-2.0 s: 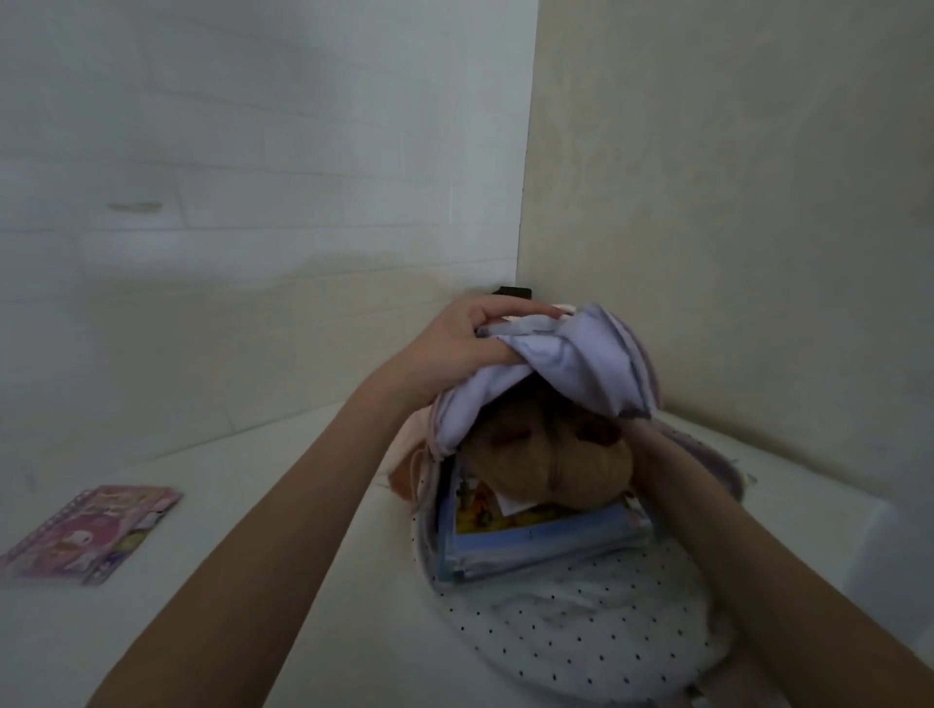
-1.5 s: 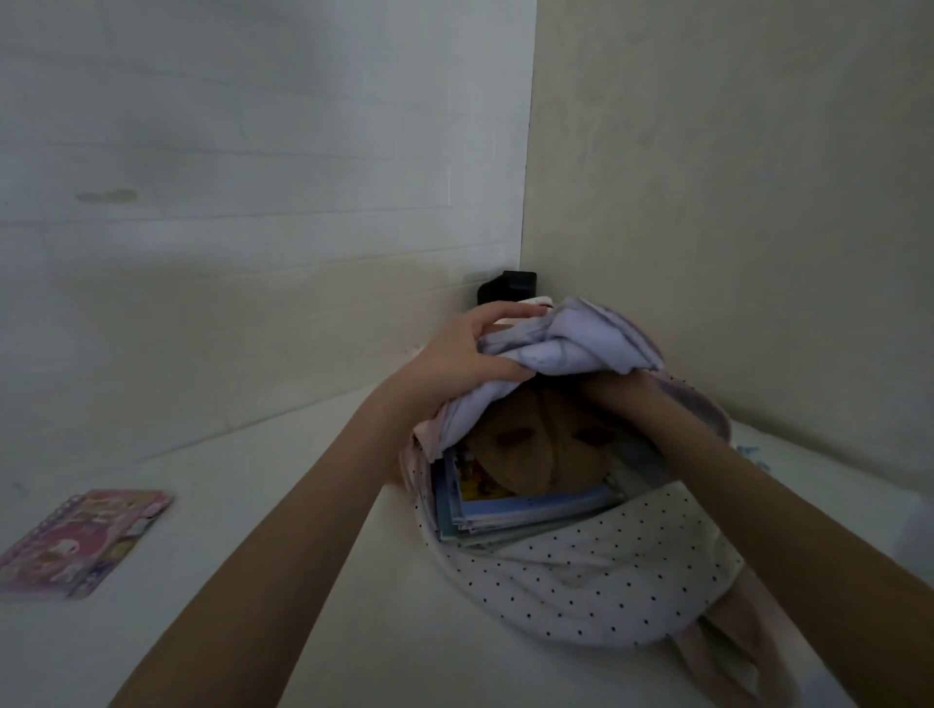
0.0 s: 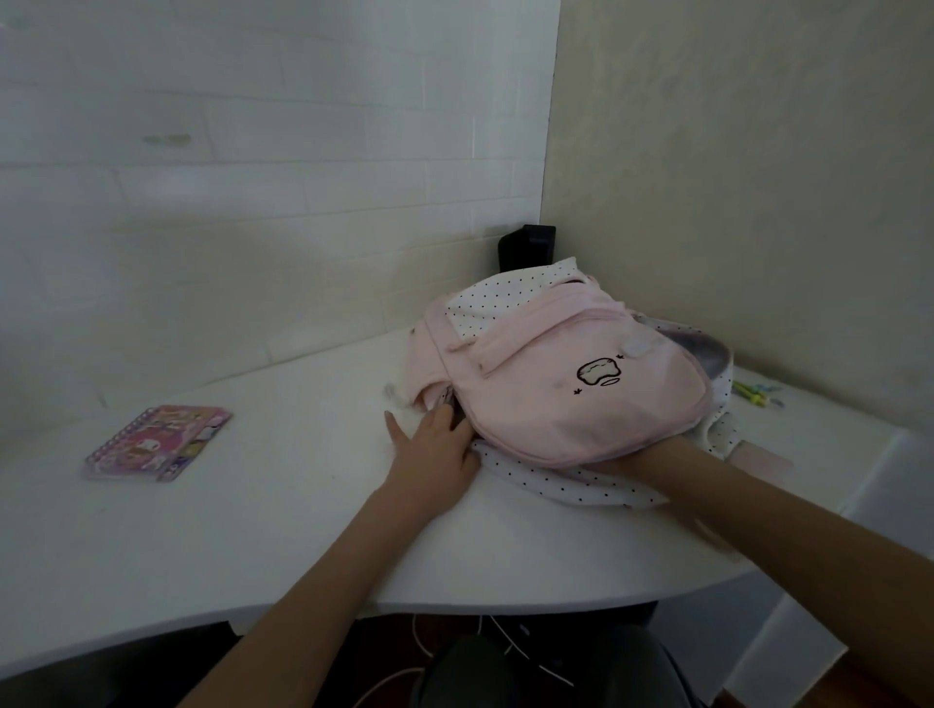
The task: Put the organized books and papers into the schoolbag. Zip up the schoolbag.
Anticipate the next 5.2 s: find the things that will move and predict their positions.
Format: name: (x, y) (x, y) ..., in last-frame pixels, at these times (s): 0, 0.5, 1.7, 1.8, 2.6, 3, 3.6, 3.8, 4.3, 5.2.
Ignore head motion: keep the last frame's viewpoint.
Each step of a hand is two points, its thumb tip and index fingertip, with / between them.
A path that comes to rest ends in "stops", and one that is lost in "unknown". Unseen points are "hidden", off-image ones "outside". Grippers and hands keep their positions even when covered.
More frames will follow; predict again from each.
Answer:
pink and white polka-dot backpack: (569, 387) (558, 387) (545, 398) (545, 398) (545, 398) (545, 398) (549, 404) stops
small pink spiral notebook: (158, 442) (158, 442) (326, 375) (341, 339) (446, 302) (540, 260) (543, 265) (529, 290) (513, 271) hidden
left hand: (469, 445)/(467, 430) (440, 422)/(450, 399) (222, 334)/(229, 334) (255, 307)/(272, 312) (344, 287)/(368, 286) (510, 306)/(532, 296) (522, 314)/(527, 319) (498, 304)/(505, 275) (465, 314)/(458, 282) (466, 333)/(464, 319)

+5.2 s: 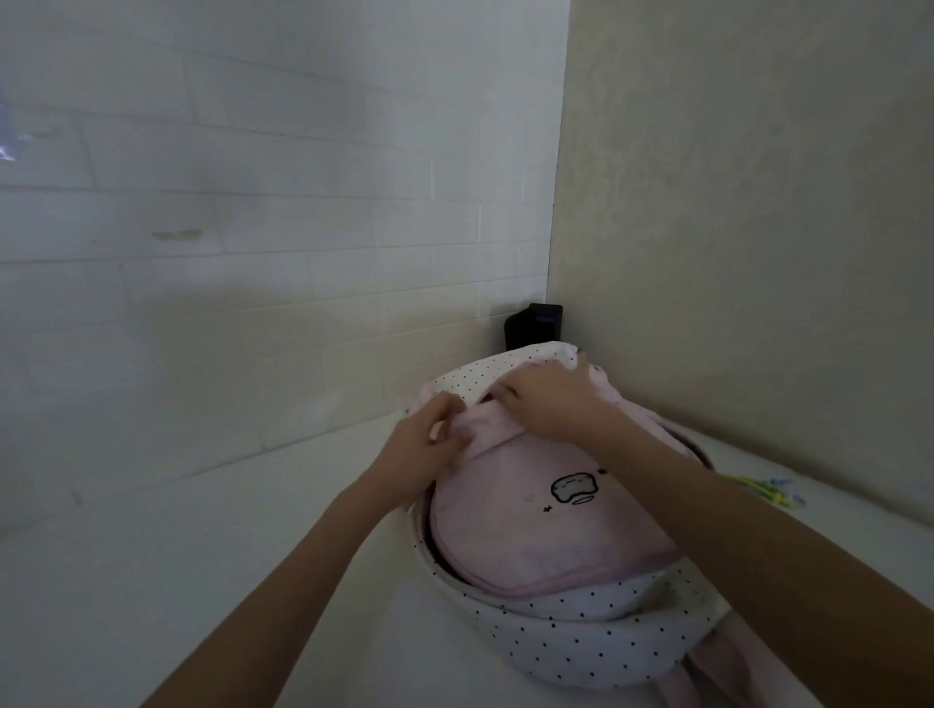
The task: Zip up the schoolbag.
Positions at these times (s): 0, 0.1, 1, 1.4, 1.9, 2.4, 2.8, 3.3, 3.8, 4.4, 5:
pink and white polka-dot backpack: (562, 511) (560, 512) (558, 513) (563, 512) (556, 516) (552, 506) (565, 509) (558, 501) (562, 499) (564, 503) (538, 498)
left hand: (469, 432)/(467, 418) (451, 433)/(444, 408) (433, 423)/(440, 411) (511, 400)/(510, 391) (500, 408)/(513, 399) (655, 524)/(607, 449) (607, 424)/(630, 455) (432, 486)/(422, 482) (416, 518)/(423, 556) (439, 509)/(451, 490) (407, 500)/(427, 477)
right hand: (497, 381)/(498, 398) (478, 369)/(485, 383) (663, 364)/(662, 381) (570, 351)/(556, 349) (606, 389)/(584, 372) (632, 427)/(628, 429) (669, 447)/(670, 439) (649, 470)/(622, 444) (438, 561)/(429, 488) (465, 534)/(449, 517) (621, 498)/(625, 496)

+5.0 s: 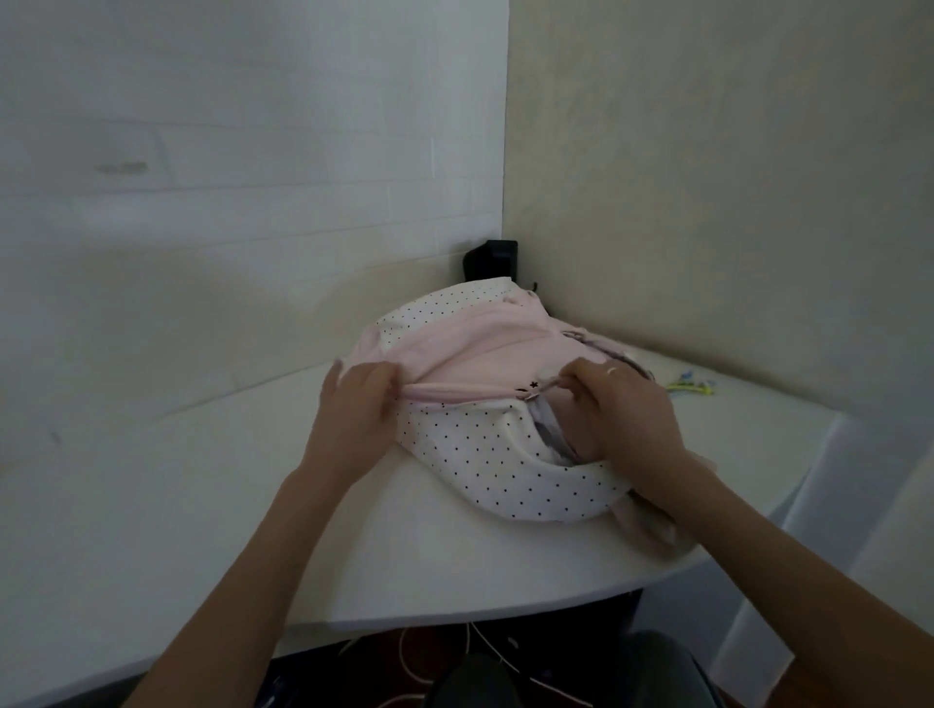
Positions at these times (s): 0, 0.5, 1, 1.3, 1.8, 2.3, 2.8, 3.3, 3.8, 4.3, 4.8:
pink and white polka-dot backpack: (499, 397) (509, 387) (497, 395) (500, 397) (499, 395) (503, 399) (494, 403) (496, 404) (492, 408) (497, 409) (487, 412)
left hand: (384, 407)/(400, 387) (476, 399)/(481, 402) (446, 416)/(475, 397) (464, 422)/(476, 401) (452, 422)/(459, 404) (472, 417)/(471, 401) (454, 414)/(434, 395) (416, 409)/(419, 391) (621, 408)/(578, 393) (577, 391)/(540, 425) (591, 412)/(545, 416)
right hand: (567, 383)/(571, 383) (595, 393)/(575, 400) (524, 401)/(533, 422) (524, 398)/(530, 414) (526, 435)/(523, 393) (548, 375)/(614, 400) (462, 447)/(448, 396) (606, 369)/(609, 382) (606, 359)/(611, 373) (587, 350)/(601, 356) (582, 342)/(591, 348)

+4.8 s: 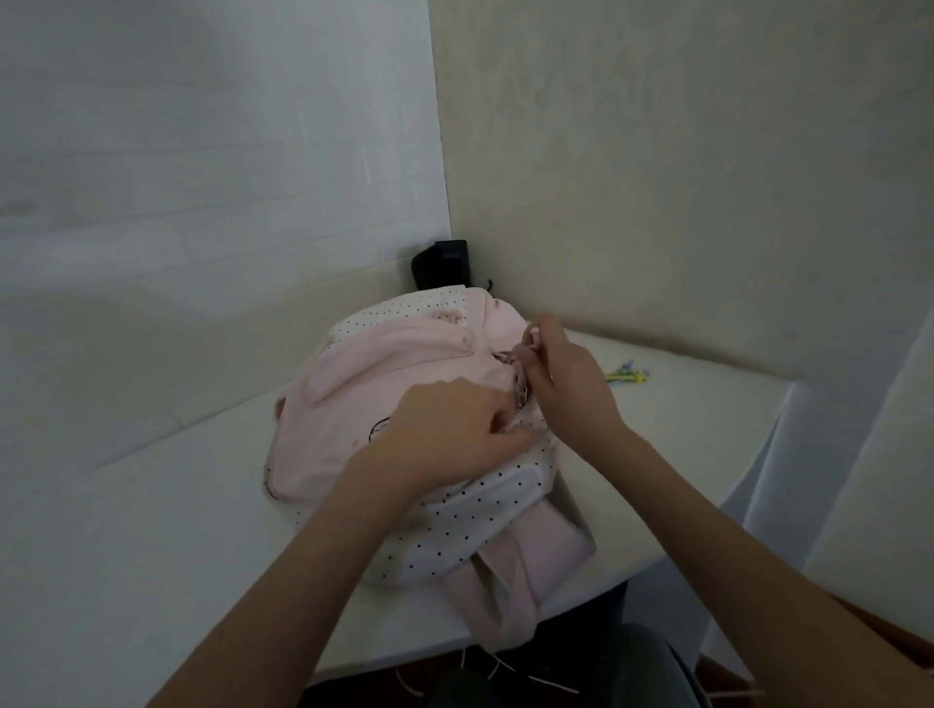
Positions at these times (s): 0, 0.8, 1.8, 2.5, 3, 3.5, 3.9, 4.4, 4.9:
pink and white polka-dot backpack: (423, 431) (423, 430) (413, 434) (401, 499) (432, 482) (418, 295) (413, 335) stops
left hand: (527, 421)/(482, 430) (527, 404)/(505, 412) (328, 343)/(298, 378) (235, 499)/(292, 557) (271, 440)/(271, 460) (286, 225)/(303, 251) (293, 289)/(317, 288) (282, 295)/(324, 313) (295, 323)/(333, 334)
right hand: (518, 345)/(529, 350) (515, 313)/(528, 321) (432, 408)/(420, 385) (391, 335)/(426, 321) unknown

